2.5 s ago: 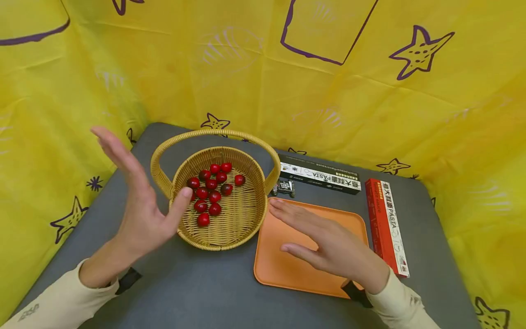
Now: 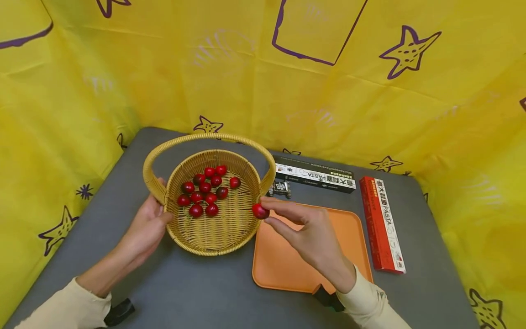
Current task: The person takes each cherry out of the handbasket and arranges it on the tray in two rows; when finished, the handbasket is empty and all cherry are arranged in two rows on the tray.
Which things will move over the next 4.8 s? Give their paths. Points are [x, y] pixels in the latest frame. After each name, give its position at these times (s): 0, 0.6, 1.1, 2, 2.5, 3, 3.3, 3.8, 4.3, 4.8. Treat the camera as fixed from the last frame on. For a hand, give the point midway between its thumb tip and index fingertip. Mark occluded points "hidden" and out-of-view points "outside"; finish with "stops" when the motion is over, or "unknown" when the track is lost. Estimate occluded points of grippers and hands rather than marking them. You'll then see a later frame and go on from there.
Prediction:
red cherry: [261, 211] [274, 212] [270, 215] stops
red cherry: [212, 210] [212, 210] [212, 210] [212, 210] [212, 210] [212, 210] [212, 210] [212, 211] [210, 207] [252, 204]
right hand: [260, 215] [273, 213] [268, 216] [270, 210] [237, 208] [199, 212] [199, 210] [203, 212] [204, 208] [249, 206]

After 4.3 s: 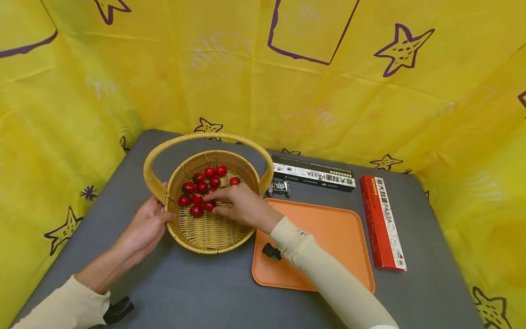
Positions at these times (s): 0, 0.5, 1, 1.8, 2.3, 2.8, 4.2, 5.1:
red cherry: [210, 206] [248, 201] [292, 207] [288, 217] [286, 218] stops
right hand: [204, 208] [247, 204] [290, 211] [285, 218] [282, 221] [282, 212] [188, 212] [188, 214]

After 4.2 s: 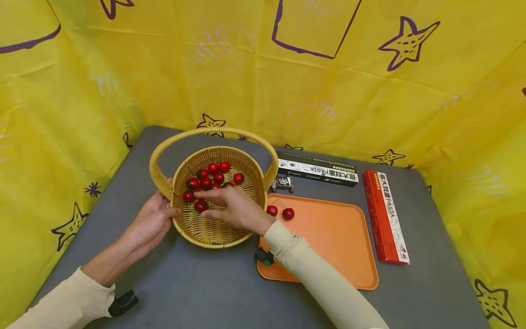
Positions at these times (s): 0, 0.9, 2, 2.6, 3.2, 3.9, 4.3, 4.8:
red cherry: [201, 206] [200, 209] [280, 197] [306, 207] [303, 209] stops
right hand: [193, 207] [192, 210] [279, 200] [304, 208] [301, 209] [303, 209] [290, 202] [206, 200]

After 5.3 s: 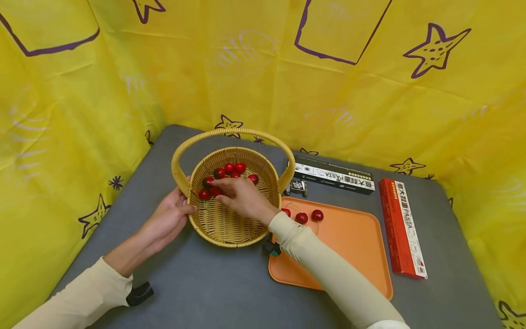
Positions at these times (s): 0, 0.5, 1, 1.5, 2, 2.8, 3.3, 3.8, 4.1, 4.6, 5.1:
red cherry: [215, 191] [216, 196] [225, 194] [298, 199] [335, 216] [333, 220] stops
right hand: [208, 192] [209, 195] [218, 196] [294, 204] [332, 219] [330, 222] [330, 223] [330, 223] [327, 222] [336, 215] [282, 201]

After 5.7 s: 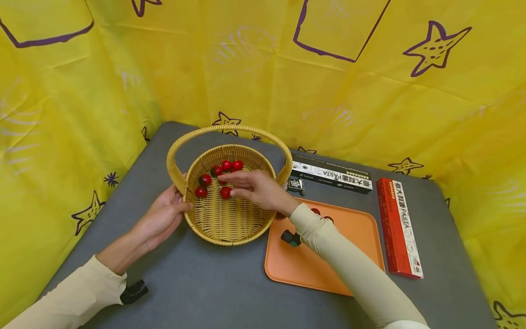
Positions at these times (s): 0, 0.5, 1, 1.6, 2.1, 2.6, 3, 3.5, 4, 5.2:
red cherry: [225, 193] [225, 193] [226, 193] [226, 194] [226, 192] [311, 194] [345, 207] [343, 217] [341, 220] [338, 218]
right hand: [220, 188] [219, 189] [217, 190] [215, 196] [218, 195] [307, 195] [344, 208] [342, 218] [338, 221] [330, 203]

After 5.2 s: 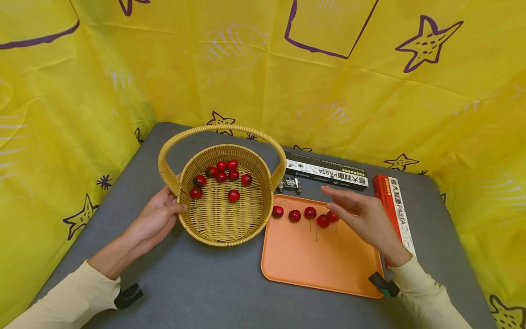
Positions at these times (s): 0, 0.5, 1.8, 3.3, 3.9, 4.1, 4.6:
red cherry: [196, 193] [196, 193] [195, 193] [269, 193] [349, 208] [351, 211] [348, 217]
right hand: [325, 201] [254, 198] [191, 195] [269, 196] [350, 210] [352, 215] [347, 220]

